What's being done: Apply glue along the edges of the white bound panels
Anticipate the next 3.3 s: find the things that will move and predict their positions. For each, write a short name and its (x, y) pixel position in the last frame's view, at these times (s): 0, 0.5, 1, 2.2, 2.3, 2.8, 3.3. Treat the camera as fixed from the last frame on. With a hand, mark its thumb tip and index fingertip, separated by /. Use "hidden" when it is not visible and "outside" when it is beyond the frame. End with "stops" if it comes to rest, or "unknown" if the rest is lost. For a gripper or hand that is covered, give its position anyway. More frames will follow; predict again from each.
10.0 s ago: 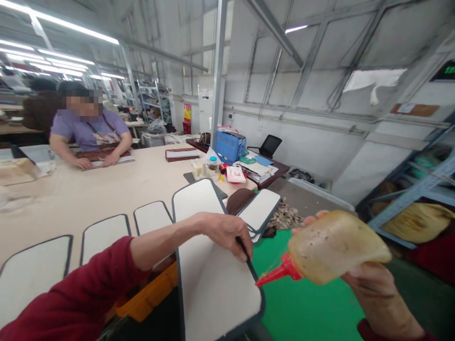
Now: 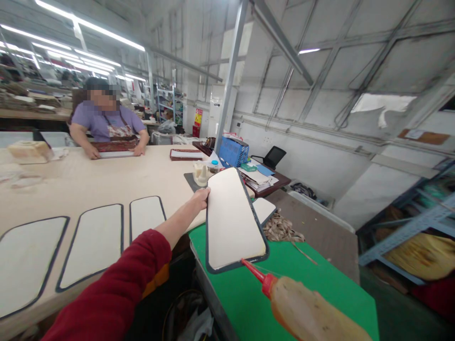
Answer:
glue squeeze bottle with red nozzle: hidden hidden (279, 261) (323, 259) (330, 259) (323, 252) (330, 262)
white panel with dark binding: (232, 220) (239, 216) (250, 224) (194, 247) (187, 252) (175, 263) (174, 266)
left hand: (213, 188)/(213, 187) (214, 186)/(213, 183) (215, 220)/(216, 209) (206, 224)/(216, 205) (200, 228)/(216, 211) (187, 240)/(212, 223) (185, 242)/(212, 224)

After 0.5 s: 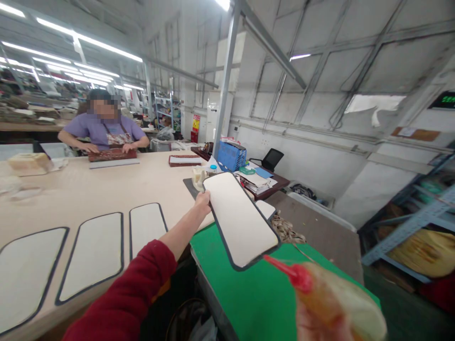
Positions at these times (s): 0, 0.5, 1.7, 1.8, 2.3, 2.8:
glue squeeze bottle with red nozzle: hidden (278, 263) (321, 260) (327, 259) (319, 252) (326, 262)
white panel with dark binding: (238, 220) (249, 228) (194, 253) (187, 258) (174, 269) (174, 272)
left hand: (212, 191)/(212, 188) (214, 225)/(215, 214) (205, 229)/(215, 210) (199, 234)/(214, 216) (186, 246)/(211, 227) (184, 247)/(211, 229)

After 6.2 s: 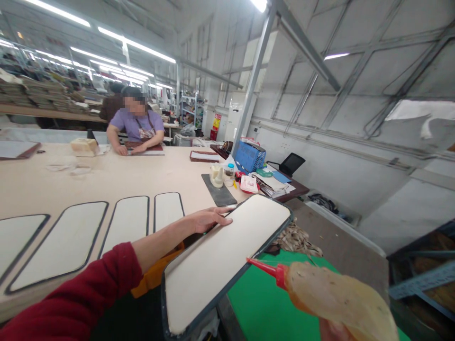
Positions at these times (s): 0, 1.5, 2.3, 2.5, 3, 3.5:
glue squeeze bottle with red nozzle: hidden hidden (307, 277) (314, 268) (306, 251) (294, 241)
white panel with dark binding: (224, 256) (232, 237) (236, 254) (237, 258) (232, 259) (218, 253)
left hand: (234, 224)/(238, 211) (238, 210)/(239, 201) (239, 229)/(245, 206) (241, 233)/(247, 208) (236, 234)/(240, 209) (219, 228)/(227, 207)

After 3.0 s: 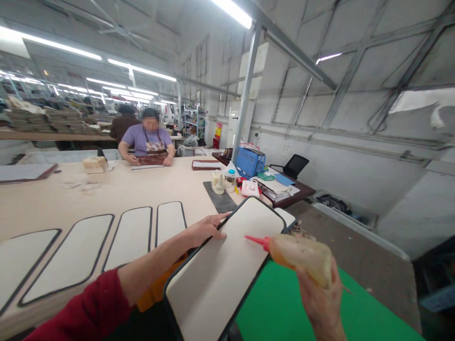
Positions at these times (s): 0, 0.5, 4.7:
glue squeeze bottle with red nozzle: (299, 255) (288, 244) hidden
white panel with dark binding: (225, 266) (211, 261) (299, 327)
left hand: (227, 240)/(235, 215) (211, 234)/(222, 213) (347, 339)/(323, 334)
right hand: (287, 267)/(308, 252) (278, 255)/(294, 239) unknown

